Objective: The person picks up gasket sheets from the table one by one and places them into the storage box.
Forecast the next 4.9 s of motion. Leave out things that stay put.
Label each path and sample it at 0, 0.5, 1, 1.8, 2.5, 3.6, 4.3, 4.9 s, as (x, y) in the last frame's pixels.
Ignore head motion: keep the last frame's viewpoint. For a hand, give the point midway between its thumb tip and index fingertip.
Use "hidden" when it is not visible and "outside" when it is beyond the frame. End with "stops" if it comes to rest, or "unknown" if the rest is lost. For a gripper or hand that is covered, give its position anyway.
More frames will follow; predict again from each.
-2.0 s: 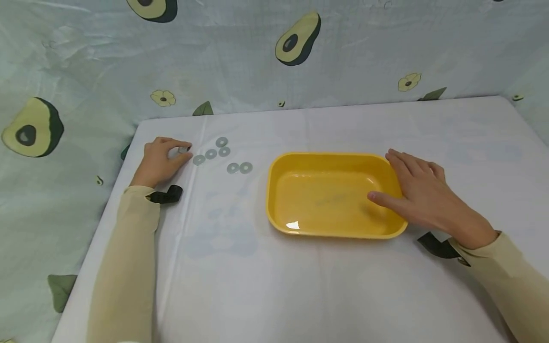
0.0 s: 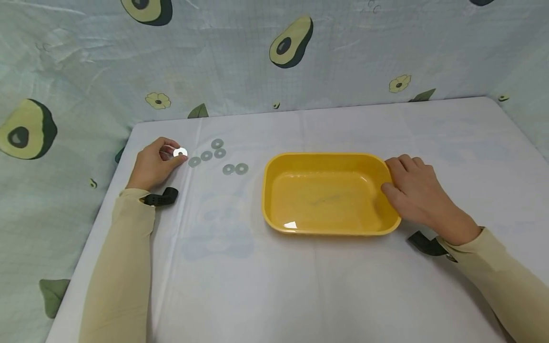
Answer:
silver metal washer gasket: (180, 152) (182, 154) (184, 156) (186, 153) (199, 142) (246, 161) (282, 176) (304, 182)
left hand: (178, 153) (181, 155) (182, 157) (184, 155) (198, 143) (242, 164) (279, 180) (301, 186)

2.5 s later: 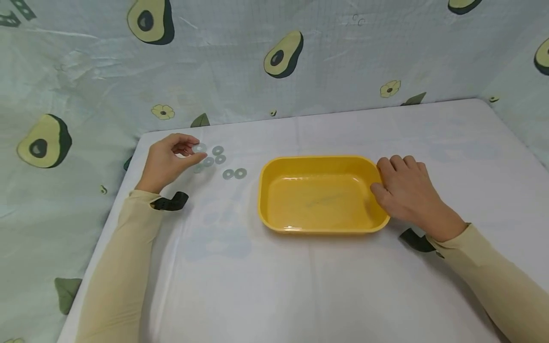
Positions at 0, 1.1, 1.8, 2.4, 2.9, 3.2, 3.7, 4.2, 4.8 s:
silver metal washer gasket: (200, 149) (242, 165) (274, 177) (295, 183) (310, 177) (331, 174) (355, 185) (357, 196) (351, 216)
left hand: (198, 149) (239, 168) (273, 182) (293, 187) (309, 182) (330, 178) (353, 189) (355, 200) (351, 219)

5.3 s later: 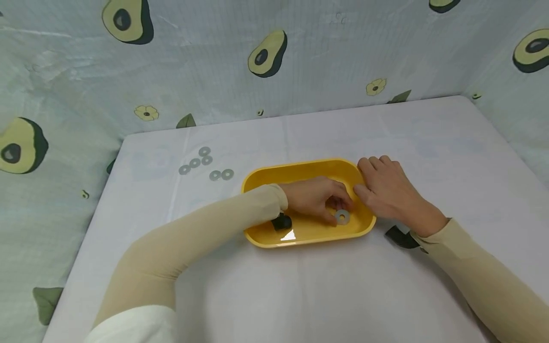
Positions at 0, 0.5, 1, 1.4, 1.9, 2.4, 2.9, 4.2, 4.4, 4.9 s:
left hand: (342, 217) (343, 213) (312, 190) (263, 158) (193, 132) (173, 144) (181, 158) (182, 164) stops

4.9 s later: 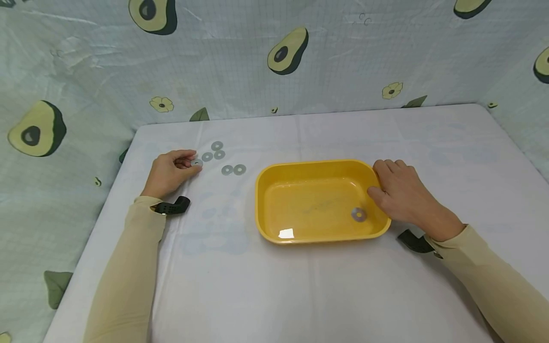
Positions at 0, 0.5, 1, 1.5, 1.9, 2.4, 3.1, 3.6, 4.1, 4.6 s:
silver metal washer gasket: (196, 163) (197, 163) (196, 164) (193, 163) (194, 159) (200, 154) (215, 151) (232, 148) (256, 146) (287, 149)
left hand: (195, 161) (195, 162) (195, 163) (191, 161) (192, 158) (197, 153) (212, 148) (230, 146) (255, 145) (285, 148)

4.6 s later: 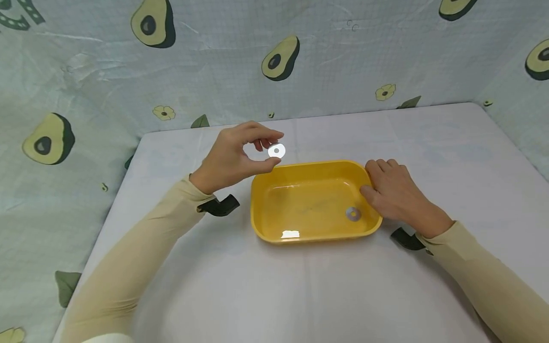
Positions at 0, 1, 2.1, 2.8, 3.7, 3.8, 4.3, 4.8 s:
silver metal washer gasket: (276, 151) (328, 172) (338, 210) (339, 221) stops
left hand: (276, 150) (329, 171) (339, 211) (344, 220) (342, 212) (339, 204) (313, 176) (268, 155)

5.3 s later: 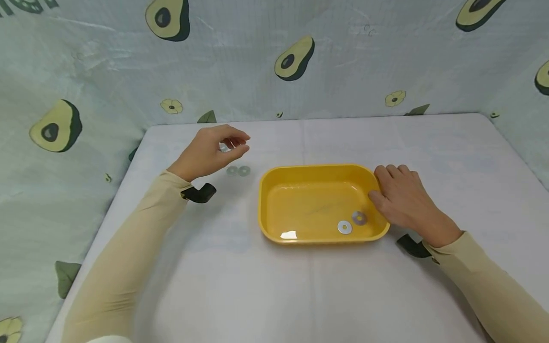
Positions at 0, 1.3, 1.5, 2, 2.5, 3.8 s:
left hand: (244, 146) (211, 141) (214, 145) (213, 151) stops

